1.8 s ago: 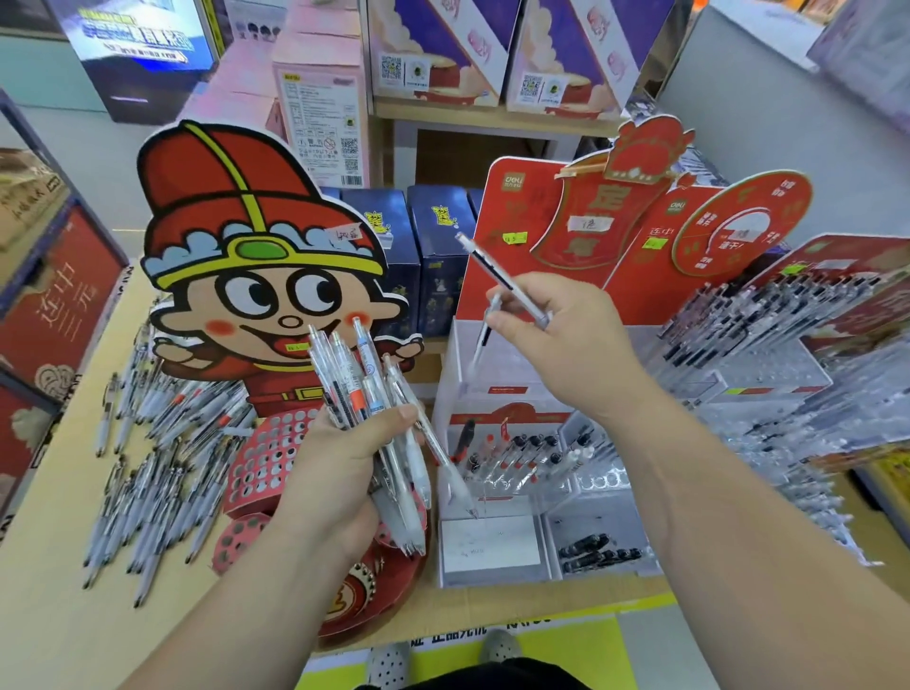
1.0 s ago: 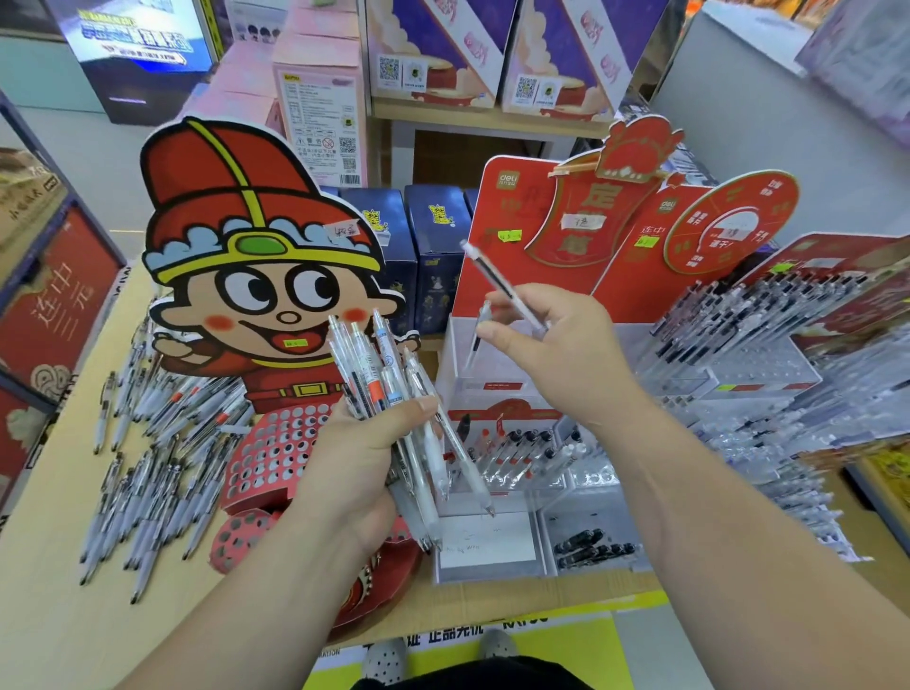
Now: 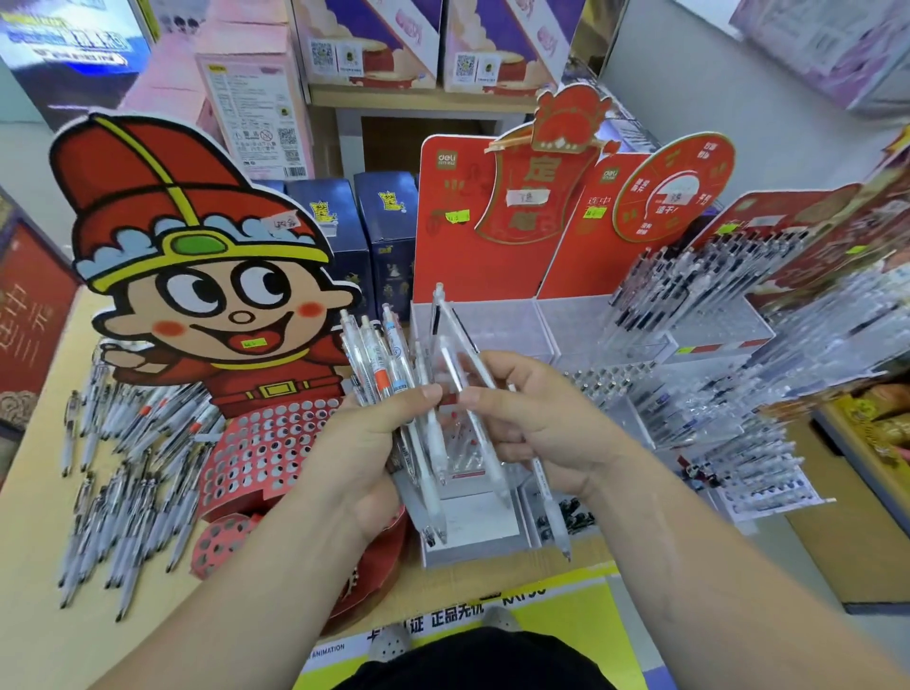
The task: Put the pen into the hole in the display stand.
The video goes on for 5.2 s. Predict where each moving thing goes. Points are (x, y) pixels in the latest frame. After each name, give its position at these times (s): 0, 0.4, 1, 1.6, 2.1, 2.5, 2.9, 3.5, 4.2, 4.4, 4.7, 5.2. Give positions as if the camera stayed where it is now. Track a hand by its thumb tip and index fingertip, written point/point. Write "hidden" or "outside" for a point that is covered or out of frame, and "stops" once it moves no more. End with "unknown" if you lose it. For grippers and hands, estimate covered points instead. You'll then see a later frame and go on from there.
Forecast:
bunch of white pens: (398, 415) (377, 404) (369, 404) (367, 401) (363, 401) (364, 403) (363, 404) (370, 403) stops
white pen with black clip: (505, 413) (526, 381) (525, 358) (508, 301) (494, 316) (486, 329) (486, 322) (500, 321) (543, 353) (528, 344) (528, 369) (509, 300)
white pen with black clip: (473, 415) (515, 389) (495, 349) (474, 286) (459, 305) (452, 318) stops
left hand: (443, 394)/(440, 377) (423, 389)/(419, 365) (413, 386)/(407, 363) (411, 382)/(396, 353) (407, 380)/(395, 361) (409, 382)/(399, 361) (411, 382)/(397, 357) (416, 389)/(401, 354) (424, 391)/(408, 363) (420, 391)/(414, 365) stops
right hand: (457, 396)/(442, 372) (501, 359)/(490, 301) (494, 337)/(486, 324) (472, 286)/(475, 281) (461, 300)/(457, 291) (450, 321)/(448, 312) (445, 308)/(447, 301) (454, 307)/(460, 304) (542, 302)/(520, 308) (528, 290)/(507, 297) (517, 311)/(500, 328) (504, 300)/(500, 311)

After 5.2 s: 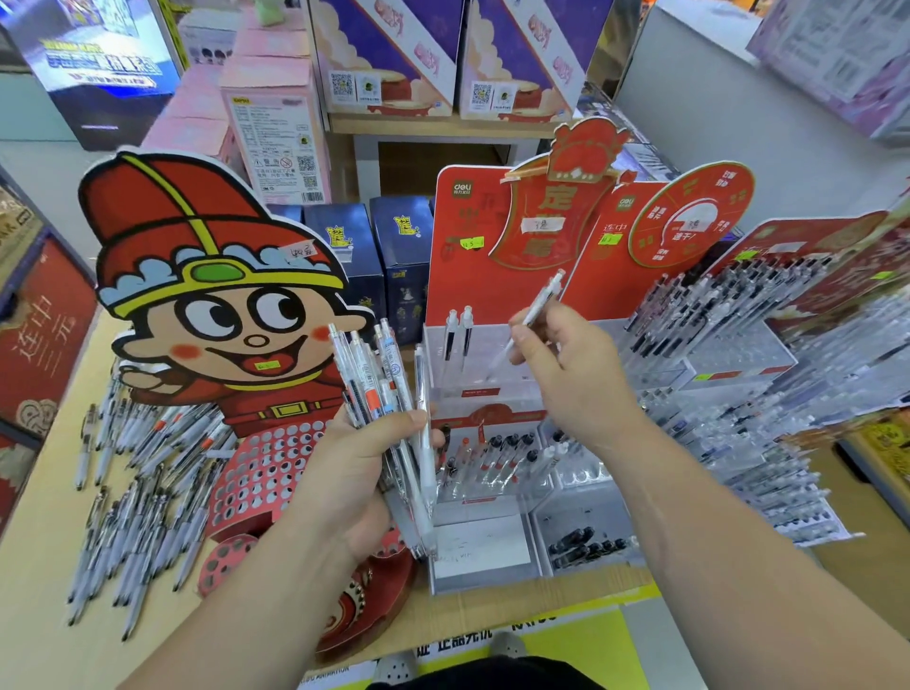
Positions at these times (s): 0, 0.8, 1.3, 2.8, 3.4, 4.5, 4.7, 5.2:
bunch of white pens: (387, 432) (387, 434) (386, 429) (436, 456) (403, 440) stops
white pen with black clip: (523, 327) (483, 346) stops
white pen with black clip: hidden hidden hidden (508, 431) (569, 322) (505, 343) stops
left hand: (428, 419)/(420, 393) (429, 420)/(418, 394) (428, 416)/(420, 383) (491, 473)/(478, 423) (451, 439)/(430, 402) (452, 429)/(423, 391) (453, 434)/(426, 393) (458, 443)/(435, 392)
right hand: (518, 326)/(513, 337) (469, 370)/(488, 366) (465, 318)/(463, 316) (531, 360)/(532, 330) (596, 281)/(600, 269) (504, 342)/(501, 326) (492, 341)/(502, 337) (497, 345)/(503, 338)

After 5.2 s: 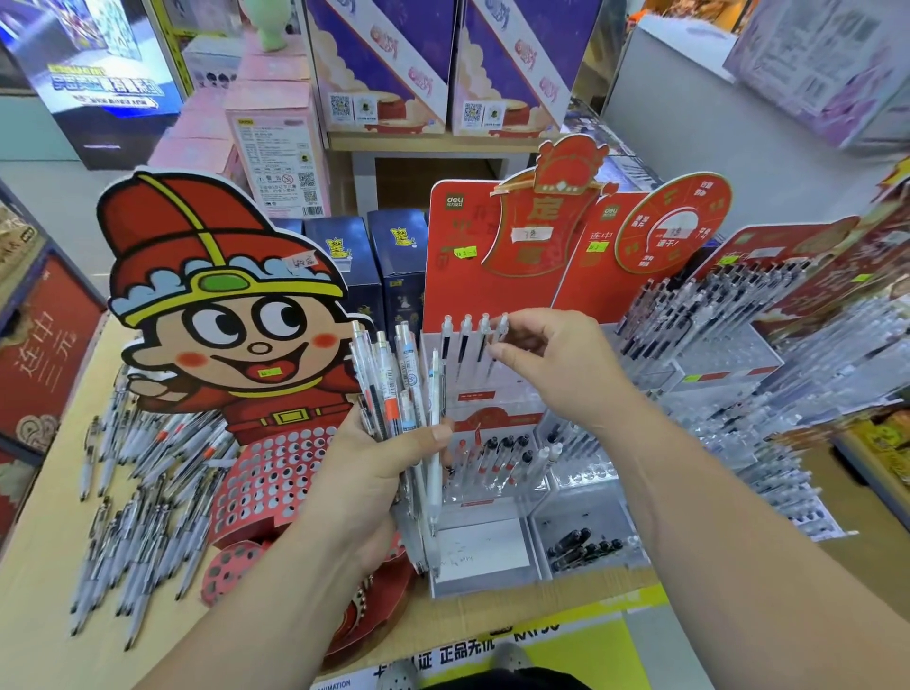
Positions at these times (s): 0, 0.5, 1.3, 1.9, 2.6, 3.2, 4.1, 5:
bunch of white pens: (401, 438) (550, 485) outside (857, 498) (857, 589) (844, 586) (892, 578) (887, 572)
white pen: (434, 434) (576, 493) outside outside (839, 496) (803, 508) (785, 501) (785, 501)
white pen: hidden hidden outside (869, 468) (846, 555) (834, 553) (881, 537) (885, 485)
left hand: (454, 440)/(432, 394) (603, 504)/(599, 458) outside (896, 500)/(868, 486) (870, 572)/(854, 564) (870, 566)/(826, 557) outside/(864, 549) outside/(870, 547)
right hand: (491, 348)/(497, 342) (591, 437)/(587, 426) outside outside (860, 492)/(875, 484) (823, 511)/(832, 501) (836, 504)/(822, 485) (895, 457)/(895, 451)

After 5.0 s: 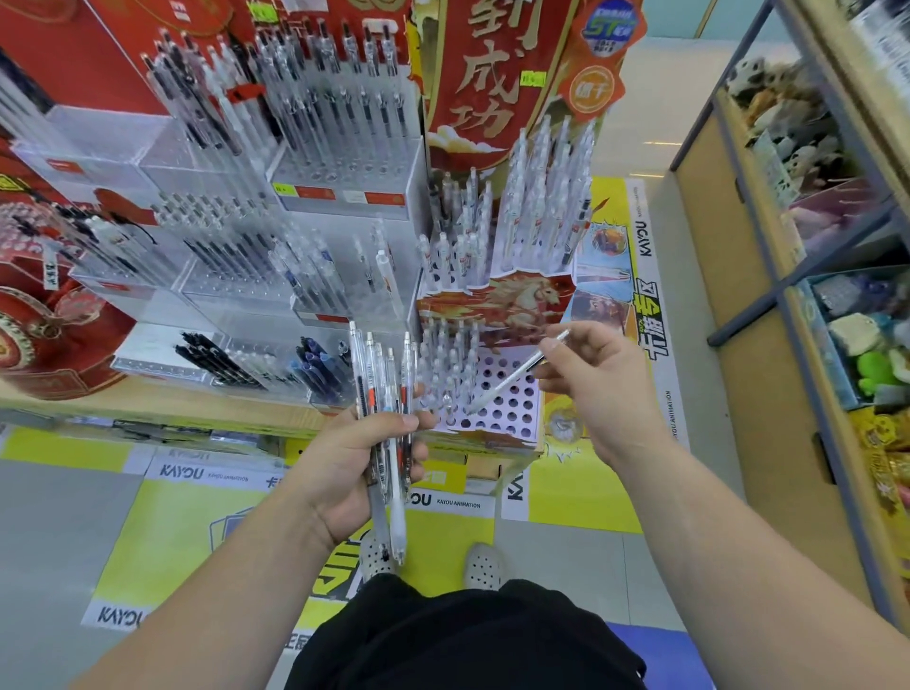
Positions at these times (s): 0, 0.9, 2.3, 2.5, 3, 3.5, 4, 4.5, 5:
bunch of white pens: (387, 434) (366, 435) (402, 442) (400, 438) (337, 409) (55, 334) outside outside outside
white pen: (515, 374) (467, 406) hidden hidden hidden hidden hidden hidden hidden
clear pen with dark core: hidden hidden (443, 398) (461, 387) (451, 327) (178, 250) outside outside (27, 86)
left hand: (418, 428)/(433, 422) (396, 425)/(406, 416) (443, 440)/(458, 432) (442, 433)/(459, 406) (382, 394)/(400, 362) (82, 306)/(115, 284) outside outside outside
right hand: (547, 346)/(548, 340) (461, 406)/(470, 391) (458, 362)/(455, 370) (485, 340)/(487, 349) (491, 274)/(477, 270) (218, 210)/(214, 204) (29, 105)/(19, 85) (29, 20)/outside (65, 75)/(47, 49)

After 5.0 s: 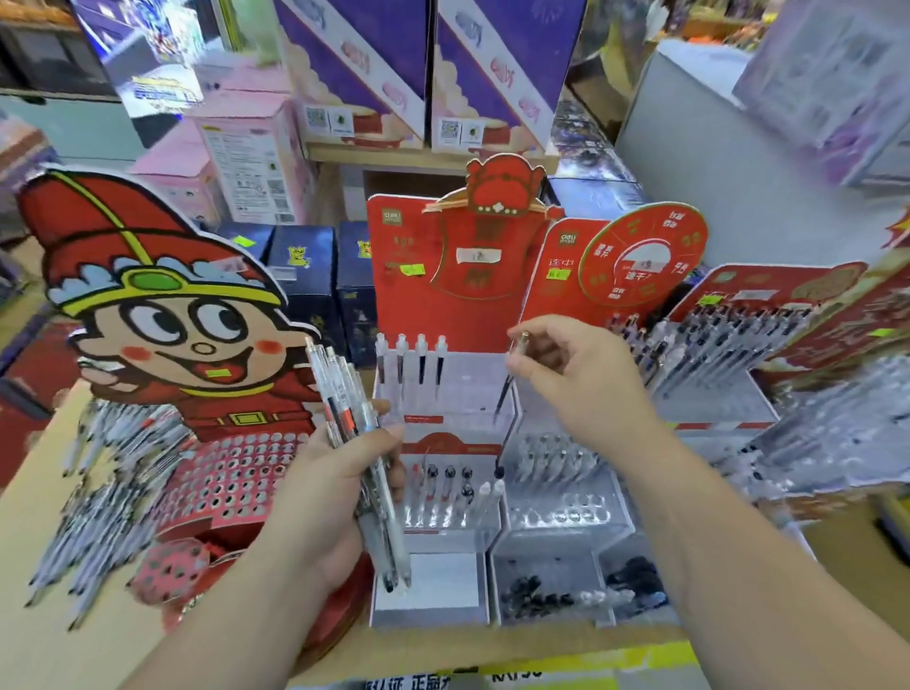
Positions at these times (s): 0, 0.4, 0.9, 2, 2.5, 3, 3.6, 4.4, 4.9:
bunch of white pens: (363, 455) (371, 468) (385, 469) (351, 363) (349, 356) (354, 353) (348, 334) (578, 477) (721, 579)
white pen with black clip: (381, 371) (381, 371) (381, 371) (381, 371) (384, 365) (392, 366) (388, 347) (623, 513) (761, 612)
white pen with black clip: (421, 371) (421, 371) (421, 371) (421, 367) (415, 369) (420, 364) (426, 342) (814, 467) outside
white pen with black clip: (401, 371) (401, 371) (401, 371) (401, 371) (401, 371) (404, 369) (402, 350) (637, 520) (777, 629)
white pen with black clip: (439, 373) (439, 373) (439, 373) (438, 369) (440, 345) (433, 353) (457, 320) (741, 519) outside
left hand: (401, 429)/(394, 402) (409, 443)/(404, 411) (426, 444)/(417, 416) (392, 373)/(377, 348) (395, 370)/(377, 343) (405, 369)/(384, 338) (406, 347)/(375, 311) (645, 490)/(603, 472) (789, 595)/(740, 559)
right hand: (513, 355)/(507, 336) (507, 373)/(502, 354) (503, 385)/(509, 369) (417, 368)/(420, 379) (428, 331)/(424, 311) (427, 351)/(422, 359) (439, 309)/(438, 322) (777, 458)/(763, 467) outside

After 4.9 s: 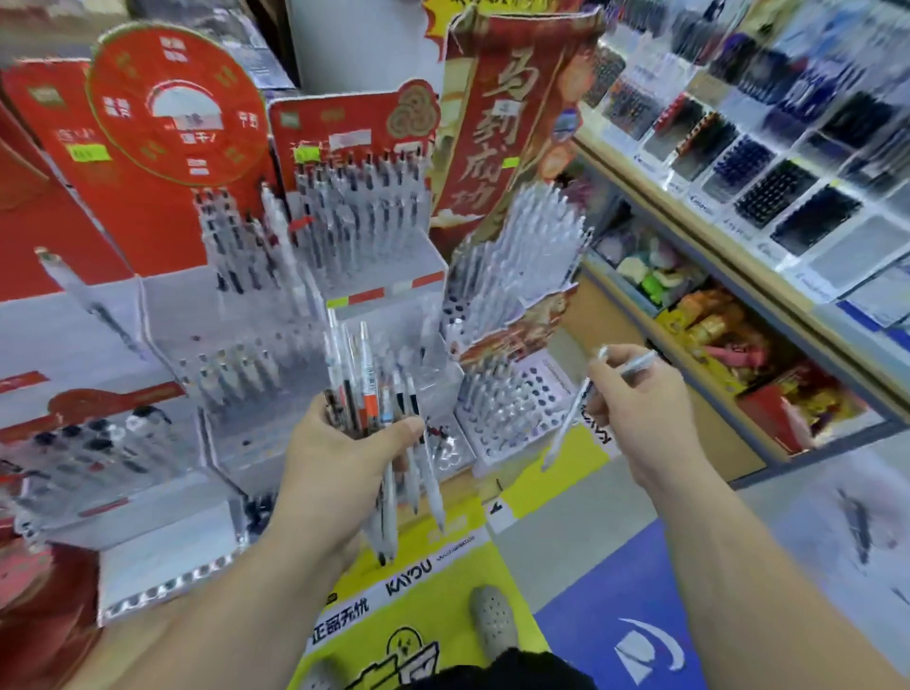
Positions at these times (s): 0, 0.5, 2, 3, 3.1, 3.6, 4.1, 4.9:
bunch of white pens: (363, 427) (479, 418) (475, 426) (481, 434) (478, 435) (474, 435) (473, 431) (514, 423)
white pen with black clip: (405, 441) (519, 421) (512, 419) (518, 429) (516, 430) (509, 428) (509, 426) (548, 424)
white pen with black clip: (626, 370) (596, 352) (540, 358) (542, 353) (540, 352) (529, 377) stops
white pen with black clip: (425, 450) (527, 427) (521, 423) (526, 431) (524, 432) (519, 431) (519, 430) (565, 409)
white pen with black clip: (574, 408) (574, 353) (518, 367) stops
left hand: (422, 416)/(383, 402) (512, 402)/(488, 405) (512, 397)/(475, 405) (513, 408)/(481, 406) (511, 408)/(478, 408) (505, 408)/(474, 409) (506, 406)/(475, 408) (550, 407)/(521, 403)
right hand: (590, 360)/(591, 367) (562, 354)/(579, 354) (518, 361)/(514, 357) (528, 359)/(546, 371) (528, 357)/(552, 370) (517, 379)/(527, 381) (525, 363)/(517, 362) (561, 364)/(565, 370)

